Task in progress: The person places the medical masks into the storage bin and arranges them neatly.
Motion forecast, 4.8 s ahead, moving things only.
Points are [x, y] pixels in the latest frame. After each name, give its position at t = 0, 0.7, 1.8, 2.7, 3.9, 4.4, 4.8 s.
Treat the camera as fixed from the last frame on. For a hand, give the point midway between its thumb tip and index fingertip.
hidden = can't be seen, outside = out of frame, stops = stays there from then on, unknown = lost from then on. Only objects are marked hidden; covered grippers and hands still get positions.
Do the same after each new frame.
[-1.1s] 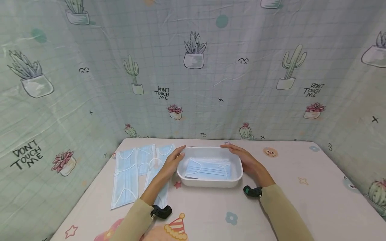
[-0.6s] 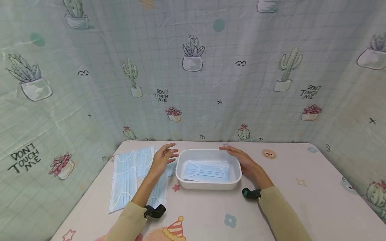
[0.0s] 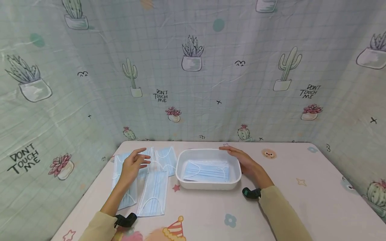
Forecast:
blue medical mask: [128, 193] [128, 193] [123, 190] [122, 189] [121, 177] [129, 165] [140, 160]
left hand: [143, 152] [107, 173] [109, 184] [108, 183] [113, 176] [120, 166] [131, 160]

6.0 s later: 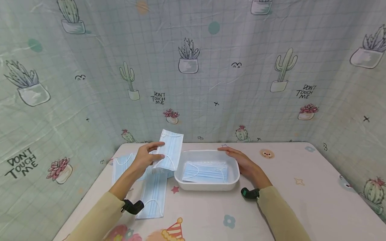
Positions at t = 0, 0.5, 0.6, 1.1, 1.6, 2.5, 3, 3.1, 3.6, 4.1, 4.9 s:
blue medical mask: [169, 150] [178, 149] [180, 149] [188, 149] [198, 154] [206, 169] [206, 171] stops
left hand: [162, 150] [172, 149] [173, 150] [182, 148] [191, 151] [203, 163] [205, 165] [205, 165] [203, 162] [203, 163] [195, 153]

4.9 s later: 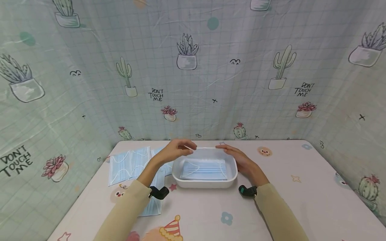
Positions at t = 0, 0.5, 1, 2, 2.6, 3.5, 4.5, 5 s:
blue medical mask: [154, 201] [154, 201] [154, 201] [148, 192] [147, 192] [146, 179] [152, 164] [149, 163]
left hand: [193, 150] [169, 154] [149, 155] [145, 173] [145, 176] [144, 159] stops

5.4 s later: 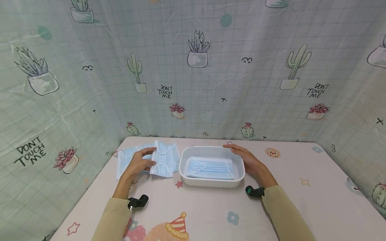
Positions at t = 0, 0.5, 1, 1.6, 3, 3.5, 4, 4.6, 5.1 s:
blue medical mask: [162, 159] [162, 156] [161, 151] [163, 145] [179, 146] [183, 148] [190, 149] [200, 149] [205, 150]
left hand: [154, 156] [153, 152] [151, 147] [153, 143] [169, 143] [173, 144] [182, 143] [193, 141] [201, 141]

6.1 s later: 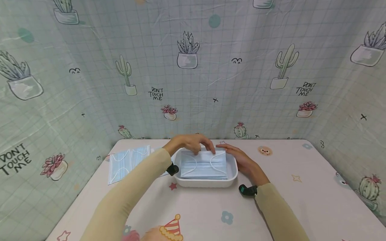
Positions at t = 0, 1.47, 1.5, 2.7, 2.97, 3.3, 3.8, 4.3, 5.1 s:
left hand: [203, 154] [207, 158] [206, 158] [187, 148] [167, 148] [142, 147] [120, 153] [111, 162] [106, 167]

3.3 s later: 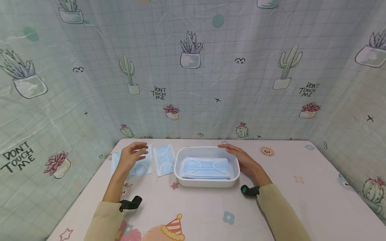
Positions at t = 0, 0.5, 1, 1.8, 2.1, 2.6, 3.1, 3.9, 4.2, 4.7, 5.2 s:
blue medical mask: [116, 163] [116, 163] [123, 166] [121, 166] [121, 166] [119, 167] [122, 168] [122, 169] [123, 168] [123, 166] [125, 158]
left hand: [144, 146] [123, 152] [113, 161] [109, 166] [108, 166] [108, 165] [112, 166] [114, 167] [114, 166] [114, 163] [117, 155]

